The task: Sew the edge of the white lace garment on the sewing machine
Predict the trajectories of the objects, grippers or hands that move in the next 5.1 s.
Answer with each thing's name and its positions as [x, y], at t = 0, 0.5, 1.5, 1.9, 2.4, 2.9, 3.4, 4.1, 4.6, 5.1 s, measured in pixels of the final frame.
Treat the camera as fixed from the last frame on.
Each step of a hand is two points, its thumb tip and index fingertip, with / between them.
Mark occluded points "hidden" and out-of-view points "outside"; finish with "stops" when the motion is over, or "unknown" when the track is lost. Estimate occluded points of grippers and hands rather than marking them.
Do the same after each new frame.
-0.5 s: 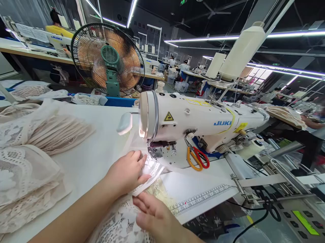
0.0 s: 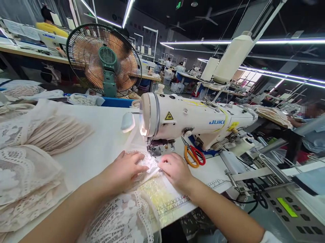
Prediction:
white lace bra garment: [133, 192] [133, 193] [130, 181] [131, 176] [130, 179] [132, 183] [137, 182] [138, 182] [138, 178] [139, 172]
left hand: [135, 172]/[147, 173] [146, 175]/[150, 176] [141, 158]/[147, 157] [138, 157]/[142, 154] [149, 165]/[144, 168] [129, 168]/[140, 165] [135, 165]/[141, 161] [138, 165]/[144, 159] [141, 155]/[143, 157] [134, 155]/[131, 162]
right hand: [162, 167]/[159, 169] [156, 174]/[156, 177] [157, 173]/[151, 171] [157, 173]/[151, 171] [159, 174]/[157, 161] [151, 186]/[153, 195] [154, 179]/[155, 184] [155, 175]/[155, 178] [156, 172]/[153, 173] [155, 169]/[153, 167]

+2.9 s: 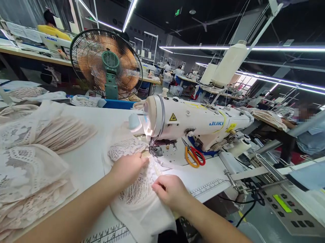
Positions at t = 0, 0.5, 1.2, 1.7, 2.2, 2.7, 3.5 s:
white lace bra garment: [136, 182] [140, 181] [141, 182] [141, 178] [143, 172] [144, 170] [142, 164]
left hand: [133, 168]/[142, 165] [138, 165]/[144, 161] [141, 165]/[146, 160] [143, 156]/[145, 157] [138, 155]/[134, 162] [142, 181]/[135, 154] [134, 164]/[133, 139]
right hand: [154, 185]/[157, 193] [156, 178]/[158, 183] [157, 175]/[158, 177] [158, 172]/[156, 172] [158, 169]/[156, 167] [161, 174]/[156, 169] [157, 170]/[154, 159]

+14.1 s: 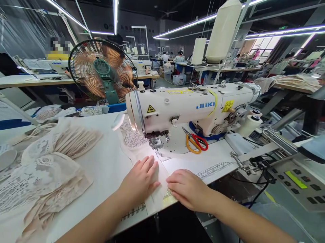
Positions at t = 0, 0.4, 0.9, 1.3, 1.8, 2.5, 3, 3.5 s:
white lace bra garment: [142, 154] [141, 149] [139, 143] [137, 138] [131, 133] [126, 129] [131, 131] [131, 137]
left hand: [157, 181]/[157, 164] [154, 177]/[157, 169] [148, 170]/[156, 167] [147, 162]/[152, 162] [140, 155]/[149, 154] [139, 148]/[143, 148] [138, 148]/[136, 139] [78, 181]/[74, 174]
right hand: [173, 193]/[168, 191] [167, 186]/[163, 181] [163, 180]/[162, 175] [159, 172]/[160, 168] [155, 167]/[157, 163] [156, 167]/[156, 166] [160, 170]/[155, 165] [160, 171]/[156, 167]

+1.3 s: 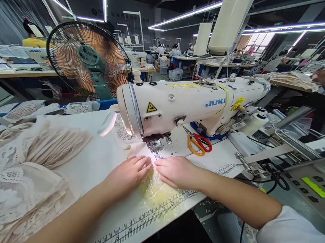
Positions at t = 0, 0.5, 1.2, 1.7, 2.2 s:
white lace bra garment: [133, 142] [125, 135] [119, 131] [126, 132] [125, 141]
left hand: [145, 169]/[152, 167] [137, 160]/[147, 158] [135, 151]/[141, 151] [134, 151]/[131, 141] [58, 199]/[52, 190]
right hand: [160, 179]/[161, 174] [155, 173]/[157, 168] [156, 174]/[155, 171] [161, 176]/[155, 170] [160, 176]/[155, 171]

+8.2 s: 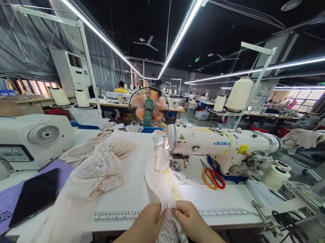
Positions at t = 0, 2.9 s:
white lace bra garment: [165, 206] [176, 218]

